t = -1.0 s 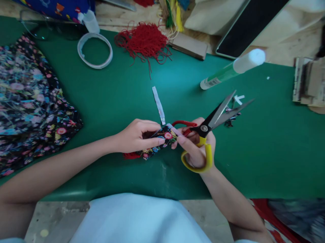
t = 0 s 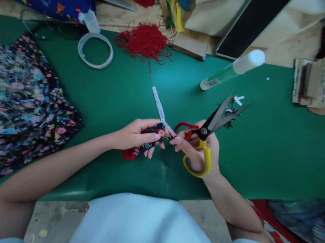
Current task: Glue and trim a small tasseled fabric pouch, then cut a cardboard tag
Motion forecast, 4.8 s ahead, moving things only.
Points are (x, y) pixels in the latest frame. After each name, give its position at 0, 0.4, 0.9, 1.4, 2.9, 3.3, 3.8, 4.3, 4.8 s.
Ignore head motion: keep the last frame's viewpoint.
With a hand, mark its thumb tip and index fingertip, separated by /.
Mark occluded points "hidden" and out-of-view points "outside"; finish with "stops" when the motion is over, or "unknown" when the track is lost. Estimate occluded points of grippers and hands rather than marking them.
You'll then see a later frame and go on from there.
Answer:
scissors with red and yellow handles: (204, 132) (194, 134) (186, 139) (184, 145) (186, 147) (185, 146) (184, 145) (181, 151) (180, 148)
small floral fabric pouch with red tassel: (151, 138) (148, 130) (151, 133) (151, 135) (150, 134) (150, 133) (151, 133) (152, 137) (152, 136)
left hand: (164, 136)/(169, 135) (162, 127)/(169, 121) (164, 138)/(165, 136) (165, 144)/(164, 144) (166, 138)/(166, 141) (165, 137)/(164, 141) (165, 135)/(164, 139) (166, 142)/(167, 148) (166, 139)/(169, 144)
right hand: (172, 135)/(192, 134) (173, 142)/(196, 129) (170, 153)/(191, 137) (171, 160)/(190, 144) (172, 154)/(188, 150) (171, 154)/(188, 151) (171, 154)/(188, 150) (174, 173)/(184, 153) (178, 171)/(183, 153)

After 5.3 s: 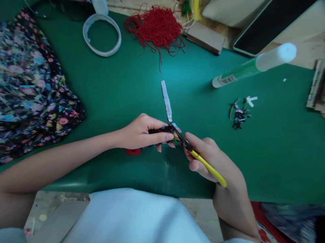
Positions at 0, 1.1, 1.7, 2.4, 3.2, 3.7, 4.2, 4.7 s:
scissors with red and yellow handles: (188, 147) (193, 137) (197, 128) (211, 126) (238, 122) (258, 131) (259, 138) (267, 135)
small floral fabric pouch with red tassel: (158, 133) (157, 133) (158, 127) (161, 136) (176, 128) (181, 132) (177, 137) (184, 134)
left hand: (175, 137)/(174, 143) (178, 131)/(170, 136) (173, 130)/(170, 133) (175, 140)/(172, 146) (177, 131)/(168, 134) (175, 133)/(171, 129) (170, 129)/(172, 130) (172, 133)/(170, 129)
right hand: (190, 168)/(184, 152) (210, 148)/(184, 143) (207, 122)/(193, 144) (185, 137)/(195, 134) (195, 128)/(200, 132) (201, 136)/(221, 130) (200, 135)/(223, 136) (205, 139)/(226, 133)

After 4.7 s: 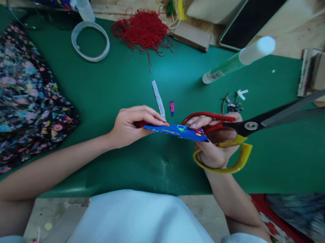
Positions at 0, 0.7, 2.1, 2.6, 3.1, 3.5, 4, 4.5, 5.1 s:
scissors with red and yellow handles: (250, 126) (244, 133) (209, 125) (200, 119) (203, 120) (205, 136) (209, 137) (211, 144) (213, 146)
small floral fabric pouch with red tassel: (175, 132) (172, 127) (165, 121) (164, 125) (165, 124) (162, 129) (162, 128) (161, 125) (159, 120)
left hand: (164, 131)/(162, 128) (165, 128)/(159, 126) (163, 127)/(151, 139) (164, 134)/(157, 136) (168, 148)/(159, 136) (165, 137)/(154, 141) (167, 137)/(153, 139) (166, 133)/(155, 138) (168, 128)/(156, 136)
right hand: (194, 134)/(214, 127) (186, 129)/(213, 132) (172, 131)/(190, 128) (172, 132)/(180, 128) (172, 131)/(186, 128) (172, 137)/(188, 138) (174, 136)/(189, 136) (177, 136)/(186, 140) (178, 138)/(193, 140)

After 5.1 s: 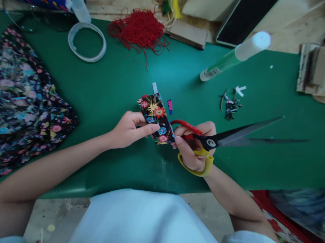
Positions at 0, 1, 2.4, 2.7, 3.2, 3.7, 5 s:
scissors with red and yellow handles: (210, 143) (209, 133) (214, 123) (217, 118) (210, 128) (209, 131) (204, 127)
small floral fabric pouch with red tassel: (157, 119) (162, 134) (164, 138) (163, 140) (162, 136) (162, 137) (161, 122)
left hand: (165, 126)/(154, 134) (163, 142)/(149, 143) (163, 147)/(142, 145) (163, 148)/(144, 146) (162, 144)/(143, 144) (161, 144)/(146, 145) (164, 143)/(160, 142)
right hand: (176, 136)/(191, 137) (173, 132)/(187, 131) (177, 125)/(190, 122) (179, 124)/(191, 119) (175, 131)/(186, 128) (171, 132)/(184, 128) (172, 126)/(183, 127)

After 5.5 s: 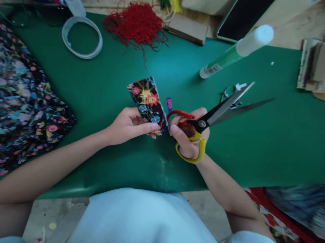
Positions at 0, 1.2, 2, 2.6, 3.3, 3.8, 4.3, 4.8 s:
scissors with red and yellow handles: (202, 124) (173, 130) (173, 129) (173, 129) (174, 131) (178, 136) stops
small floral fabric pouch with red tassel: (148, 105) (133, 97) (131, 101) (132, 101) (132, 101) (140, 99) (138, 100) (138, 102)
left hand: (164, 127)/(159, 129) (159, 120)/(152, 118) (158, 122)/(152, 119) (160, 123)/(154, 119) (158, 126)/(152, 119) (171, 123)/(159, 125) (174, 122)/(161, 130) (175, 126)/(160, 131)
right hand: (171, 125)/(185, 126) (157, 137)/(176, 127) (156, 141)/(175, 128) (157, 141)/(176, 130) (159, 139)/(178, 133) (162, 148)/(180, 144) (169, 152)/(181, 151) (168, 152)/(183, 152)

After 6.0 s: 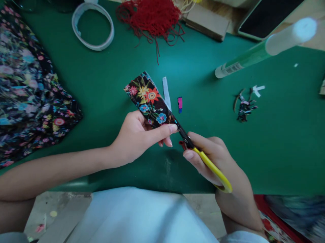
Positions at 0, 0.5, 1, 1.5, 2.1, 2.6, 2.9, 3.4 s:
scissors with red and yellow handles: (190, 142) (203, 139) (222, 140) (206, 136) (199, 142) (195, 143) stops
small floral fabric pouch with red tassel: (150, 102) (154, 101) (167, 120) (155, 100) (159, 106) (161, 115) stops
left hand: (189, 128)/(170, 133) (188, 127)/(174, 131) (185, 132)/(180, 130) (169, 109)/(161, 104) (173, 120)/(166, 112) (175, 129)/(171, 124) stops
right hand: (176, 155)/(189, 155) (199, 164)/(196, 147) (178, 136)/(200, 135) (185, 154)/(204, 140) (183, 161)/(201, 149) (188, 163)/(197, 151) (182, 158)/(196, 151) (178, 159)/(197, 151)

